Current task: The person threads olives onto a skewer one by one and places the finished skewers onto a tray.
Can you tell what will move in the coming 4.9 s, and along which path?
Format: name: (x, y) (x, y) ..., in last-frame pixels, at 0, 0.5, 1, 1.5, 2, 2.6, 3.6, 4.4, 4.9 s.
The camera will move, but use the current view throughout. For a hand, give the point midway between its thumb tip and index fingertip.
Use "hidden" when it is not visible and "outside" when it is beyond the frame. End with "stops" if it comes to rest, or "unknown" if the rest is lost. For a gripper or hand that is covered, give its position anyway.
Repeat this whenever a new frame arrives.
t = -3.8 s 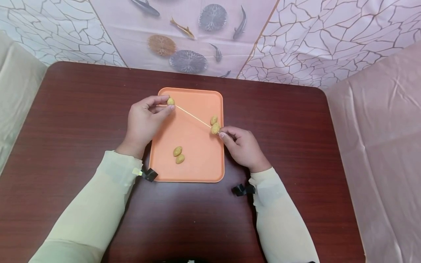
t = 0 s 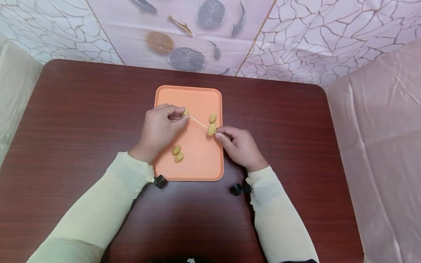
wooden skewer with an olive: (196, 121) (198, 122) (204, 126) (186, 112) (191, 114) (214, 100) (214, 100) (203, 110) (201, 113)
green olive: (186, 113) (191, 116) (198, 121) (202, 124) (204, 123) (221, 109) (221, 109) (214, 118) (212, 121)
green olive: (212, 118) (212, 118) (212, 118) (212, 118) (212, 118) (212, 118) (201, 107) (178, 97) (176, 96)
left hand: (191, 114) (197, 119) (205, 124) (208, 127) (210, 126) (213, 121) (207, 109) (184, 98) (182, 97)
right hand: (218, 134) (218, 134) (218, 134) (217, 133) (220, 131) (233, 122) (233, 122) (228, 128) (226, 131)

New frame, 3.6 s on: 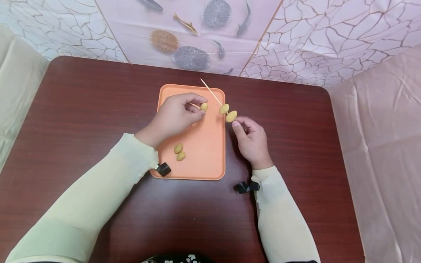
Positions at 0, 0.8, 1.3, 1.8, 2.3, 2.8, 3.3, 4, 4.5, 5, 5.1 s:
wooden skewer with an olive: (217, 99) (206, 109) (204, 112) stops
green olive: (224, 109) (217, 118) (214, 121) stops
green olive: (204, 107) (181, 96) (179, 95) (179, 95) (178, 97) (178, 97) (179, 99) (182, 100) stops
left hand: (210, 108) (188, 97) (185, 96) (183, 96) (184, 97) (185, 98) (186, 98) (188, 100) stops
right hand: (236, 122) (231, 128) (229, 130) stops

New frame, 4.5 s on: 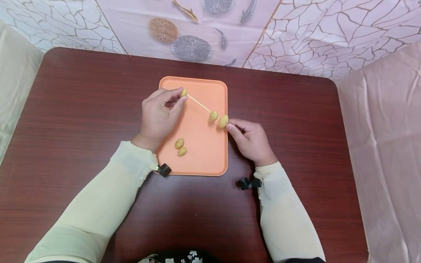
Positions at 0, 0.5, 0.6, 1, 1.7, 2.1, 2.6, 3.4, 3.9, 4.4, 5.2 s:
wooden skewer with an olive: (204, 107) (205, 108) (205, 108) (205, 108) (205, 107) (205, 107) (205, 107) (198, 109) (196, 112) (197, 112) (201, 113)
green olive: (214, 116) (214, 116) (214, 116) (214, 116) (214, 116) (214, 116) (213, 116) (207, 119) stops
left hand: (189, 93) (190, 94) (190, 94) (191, 94) (191, 94) (191, 94) (191, 92) (183, 94) (180, 99) (182, 100) (204, 111)
right hand: (229, 124) (229, 125) (229, 125) (228, 125) (229, 125) (229, 125) (229, 124) (224, 128) stops

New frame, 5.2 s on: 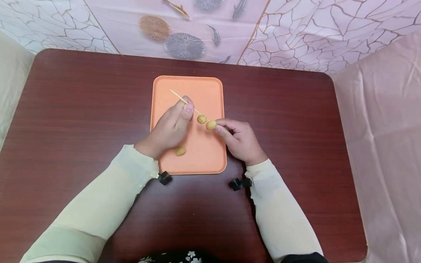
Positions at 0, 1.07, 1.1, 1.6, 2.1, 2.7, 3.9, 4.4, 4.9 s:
wooden skewer with an olive: (196, 111) (192, 103) (192, 104) (199, 96) (200, 97) (201, 96) (193, 102) stops
green olive: (202, 119) (204, 116) (204, 115) (210, 110) (211, 110) (211, 109) (206, 114) stops
darker green olive: (175, 143) (175, 143) (175, 143) (175, 143) (176, 142) (181, 114) (167, 82) stops
left hand: (198, 110) (204, 112) (204, 112) (187, 119) (186, 143) (188, 115) (174, 82) (173, 84) (171, 85)
right hand: (217, 127) (219, 124) (219, 124) (224, 121) (225, 122) (225, 121) (221, 124) stops

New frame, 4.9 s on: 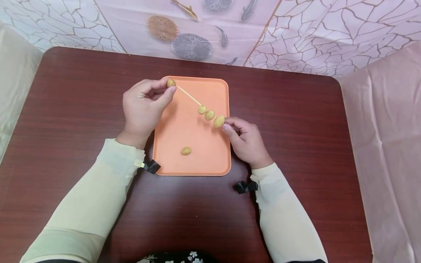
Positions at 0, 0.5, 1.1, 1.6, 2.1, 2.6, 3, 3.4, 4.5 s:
wooden skewer with an olive: (197, 103) (196, 105) (196, 105) (196, 105) (198, 103) (199, 102) (199, 102) (206, 97) (204, 99)
green olive: (209, 115) (208, 117) (208, 118) (208, 117) (208, 116) (209, 114) (210, 113) (215, 109) (214, 111)
green olive: (202, 110) (200, 111) (200, 112) (200, 112) (201, 110) (201, 108) (203, 108) (209, 103) (207, 105)
darker green olive: (171, 83) (172, 85) (175, 88) (177, 90) (193, 101) (195, 99) (196, 100) (201, 95) (200, 98)
green olive: (186, 151) (186, 151) (186, 151) (186, 151) (186, 151) (186, 151) (186, 151) (186, 151) (178, 95)
left hand: (178, 86) (178, 89) (181, 92) (182, 95) (196, 102) (199, 105) (200, 105) (197, 141) (185, 96)

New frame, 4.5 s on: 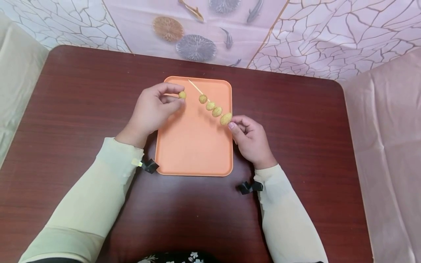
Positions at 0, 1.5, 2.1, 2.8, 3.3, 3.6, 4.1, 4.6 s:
wooden skewer with an olive: (207, 99) (201, 104) (200, 106) (202, 107) (200, 107) (200, 106) (199, 106) (198, 112)
green olive: (217, 112) (212, 116) (211, 117) (212, 117) (210, 117) (211, 116) (209, 114) (206, 121)
green olive: (210, 106) (205, 110) (203, 112) (204, 112) (204, 112) (204, 110) (202, 109) (200, 115)
darker green olive: (203, 99) (197, 105) (195, 106) (196, 106) (196, 105) (196, 105) (195, 104) (194, 108)
green olive: (182, 95) (177, 85) (177, 88) (181, 91) (188, 96) (191, 97) (188, 97) (190, 100)
left hand: (189, 97) (182, 86) (183, 90) (187, 93) (193, 98) stops
right hand: (232, 124) (229, 125) (227, 127) (227, 127) (226, 127) (226, 127) (226, 129) (222, 141)

